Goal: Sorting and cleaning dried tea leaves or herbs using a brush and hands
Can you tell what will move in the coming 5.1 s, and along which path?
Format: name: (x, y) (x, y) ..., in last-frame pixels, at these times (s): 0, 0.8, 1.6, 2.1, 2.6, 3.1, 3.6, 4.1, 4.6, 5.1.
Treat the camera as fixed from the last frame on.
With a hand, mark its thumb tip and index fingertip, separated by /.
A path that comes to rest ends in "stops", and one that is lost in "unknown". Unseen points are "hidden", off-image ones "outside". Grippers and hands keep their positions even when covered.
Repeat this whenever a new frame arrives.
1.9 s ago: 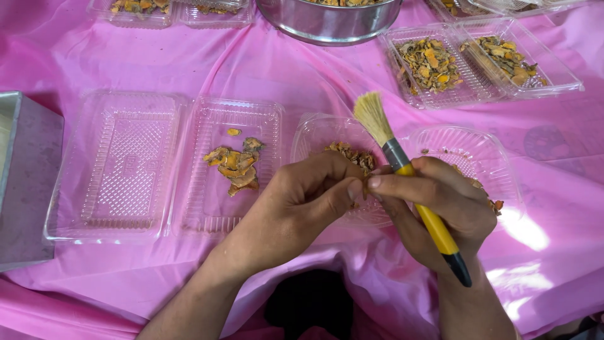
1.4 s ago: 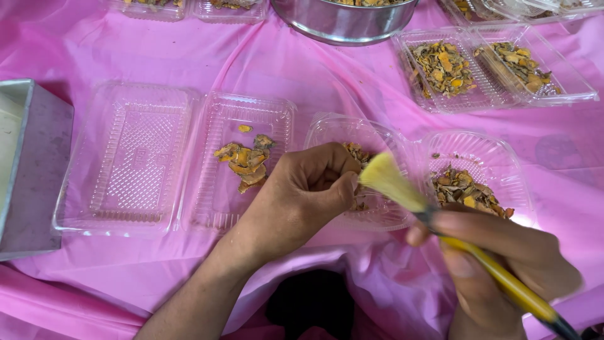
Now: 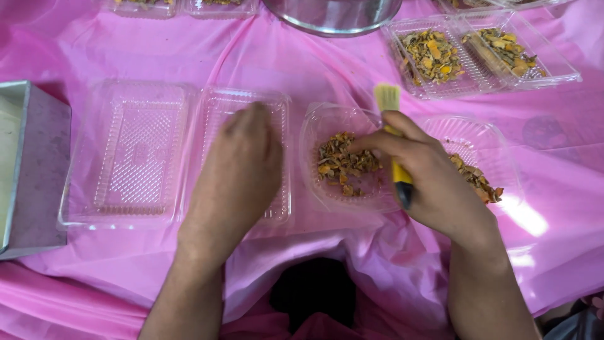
yellow-handled paintbrush: (395, 146) (373, 149) (406, 167) (416, 170) (427, 232) (432, 219) (420, 227) (410, 214) (432, 213) (401, 178)
orange dried herb slice with brown tip: hidden hidden (353, 161) (354, 156) (336, 152) (338, 139) (333, 139) (332, 144) (329, 144) (345, 155)
left hand: (262, 137)/(275, 149) (324, 162)/(318, 171) (349, 171)/(350, 178) (344, 173)/(344, 179) (325, 162)/(329, 164) (328, 145)/(326, 161) (324, 140)/(330, 155) (324, 148)/(320, 165) (322, 147)/(318, 165) (339, 159)/(335, 173)
right hand: (402, 180)/(346, 151) (340, 172)/(332, 157) (358, 166)/(362, 147) (377, 171)/(371, 143) (406, 220)/(376, 191) (420, 231)/(410, 182) (397, 204)/(376, 181) (411, 222)/(401, 178) (423, 200)/(398, 174) (363, 177)/(375, 145)

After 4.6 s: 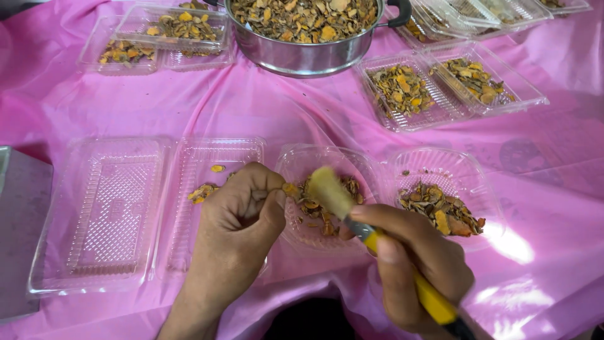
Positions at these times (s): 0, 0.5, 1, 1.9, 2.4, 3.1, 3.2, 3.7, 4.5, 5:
yellow-handled paintbrush: (392, 257) (363, 219) (375, 225) (416, 240) (379, 251) (418, 217) (414, 205) (380, 189) (338, 182) (360, 201)
orange dried herb slice with brown tip: (290, 190) (307, 199) (329, 207) (317, 209) (300, 203) (277, 188) (243, 178) hidden hidden hidden
left hand: (283, 193)/(281, 212) (302, 203)/(298, 218) (320, 219)/(335, 207) (308, 226)/(304, 232) (295, 218)/(278, 226) (264, 207)/(263, 214) (234, 198)/(235, 211) (291, 205)/(294, 190) (283, 199)/(281, 208) (302, 207)/(300, 216)
right hand: (380, 245)/(358, 216) (327, 220)/(334, 188) (348, 209)/(337, 202) (394, 231)/(402, 204) (359, 240)/(352, 224) (391, 204)/(383, 185) (396, 189)/(388, 173) (362, 201)/(338, 192) (298, 197)/(294, 196) (307, 204)/(313, 201)

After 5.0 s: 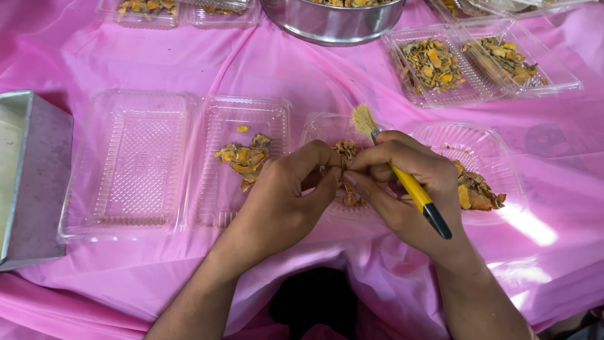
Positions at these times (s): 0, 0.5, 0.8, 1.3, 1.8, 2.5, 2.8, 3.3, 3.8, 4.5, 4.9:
yellow-handled paintbrush: (400, 172) (395, 189) (397, 186) (457, 219) (451, 239) (443, 206) (386, 179) (426, 191) (415, 200) (404, 249) (434, 166)
thin brown dried herb bit: (342, 172) (338, 171) (340, 176) (335, 166) (333, 162) (333, 163) (342, 177) (371, 189) (363, 196) (317, 158) hidden
left hand: (337, 176)/(336, 184) (330, 176)/(326, 185) (335, 181)/(332, 187) (329, 178)/(322, 181) (327, 175)/(323, 178) (326, 171)/(325, 178) (338, 183)/(329, 193) (359, 199)/(372, 191) (351, 208)/(357, 213) (316, 164)/(320, 164) (256, 160)/(256, 154)
right hand: (343, 173)/(351, 169) (356, 183)/(349, 167) (361, 185)/(352, 171) (462, 226)/(450, 178) (432, 212)/(407, 192) (412, 201)/(399, 179) (362, 197)/(352, 175) (377, 194)/(381, 177) (374, 209)/(373, 181) (385, 232)/(359, 200) (412, 164)/(388, 152)

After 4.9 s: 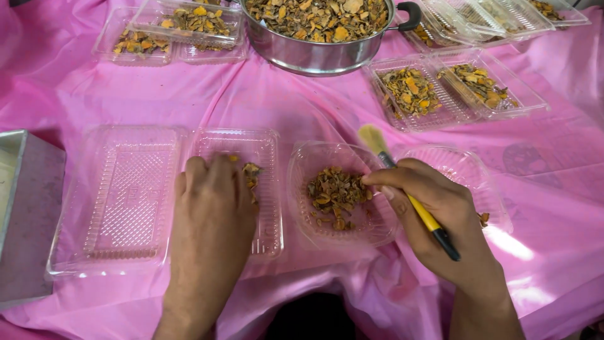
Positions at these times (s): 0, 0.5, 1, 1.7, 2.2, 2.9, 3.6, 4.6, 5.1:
yellow-handled paintbrush: (410, 193) (343, 165) (352, 161) (351, 179) (381, 187) (377, 213) (419, 240) (371, 223) (389, 209)
small tan-orange dried herb chip: hidden hidden hidden hidden hidden (328, 202) (315, 198) (323, 207) (339, 207)
left hand: (242, 190)/(243, 184) (301, 195)/(295, 204) (301, 193)/(295, 205) (309, 206)/(311, 208) (320, 207)/(331, 199) (331, 205)/(336, 209) (312, 204)/(312, 209) (314, 211)/(313, 216) (329, 219)/(335, 217)
right hand: (390, 191)/(367, 180) (365, 198)/(322, 190) (356, 213)/(321, 179) (322, 201)/(319, 189) (341, 196)/(338, 181) (338, 209)/(335, 193) (410, 240)/(398, 232) (354, 230)/(342, 204) (361, 207)/(355, 198)

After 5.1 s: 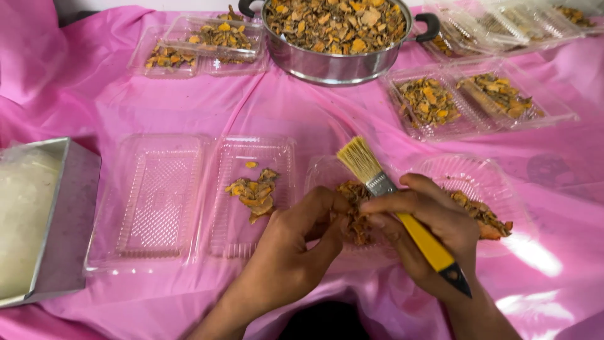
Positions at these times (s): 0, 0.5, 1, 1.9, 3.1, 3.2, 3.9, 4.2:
yellow-handled paintbrush: (404, 216) (399, 222) (416, 255) (379, 202) (456, 204) (452, 205) (448, 263) (426, 264)
small tan-orange dried herb chip: (354, 213) (355, 214) (327, 197) (272, 152) stops
small orange-brown dried herb chip: hidden hidden hidden hidden (394, 200) (389, 201) (344, 198) (338, 201)
left hand: (344, 224)/(350, 222) (350, 228)/(347, 230) (325, 204)/(324, 214) (337, 225)/(329, 226) (389, 202)/(402, 206) (383, 203)/(392, 209) (335, 208)/(343, 214) (335, 204)/(339, 208)
right hand: (376, 214)/(370, 205) (363, 217)/(361, 215) (394, 252)/(390, 225) (381, 240)/(356, 232) (414, 207)/(403, 199) (420, 209)/(400, 199) (440, 267)/(418, 235) (413, 250)/(387, 230)

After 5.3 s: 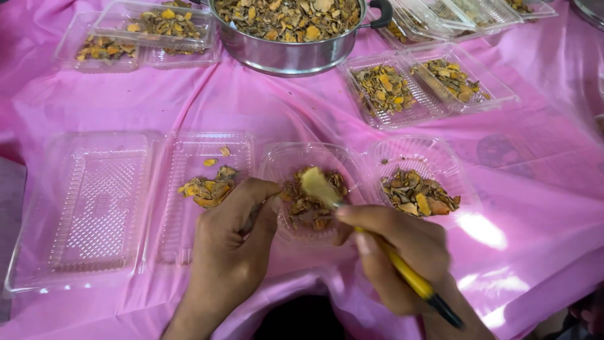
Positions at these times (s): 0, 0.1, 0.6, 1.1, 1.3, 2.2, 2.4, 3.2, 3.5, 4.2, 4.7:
yellow-handled paintbrush: (379, 246) (367, 258) (336, 214) (351, 218) (354, 221) (378, 252) (404, 224) (334, 180) (362, 196) (391, 237) (375, 271)
small orange-brown dried herb chip: (284, 194) (282, 192) (295, 206) (310, 223) (314, 228) (280, 205) (264, 196) (241, 198) (234, 199) stops
small orange dried herb flake: hidden hidden hidden hidden hidden hidden hidden hidden (314, 197) (292, 201) (278, 212)
left hand: (275, 201)/(283, 202) (275, 201)/(283, 202) (286, 216)/(289, 226) (298, 231)/(312, 225) (302, 239)/(312, 239) (275, 215)/(285, 213) (255, 203)/(262, 205) (256, 197)/(257, 197) (306, 211)/(314, 206) (286, 220)/(291, 215) (278, 217)/(284, 214)
right hand: (359, 240)/(339, 215) (359, 253)/(340, 225) (307, 220)/(305, 202) (318, 226)/(316, 219) (322, 227)/(315, 220) (364, 242)/(353, 218) (372, 211)/(359, 194) (353, 213)/(319, 202) (331, 202)/(321, 186) (357, 231)/(347, 207) (354, 257)/(343, 224)

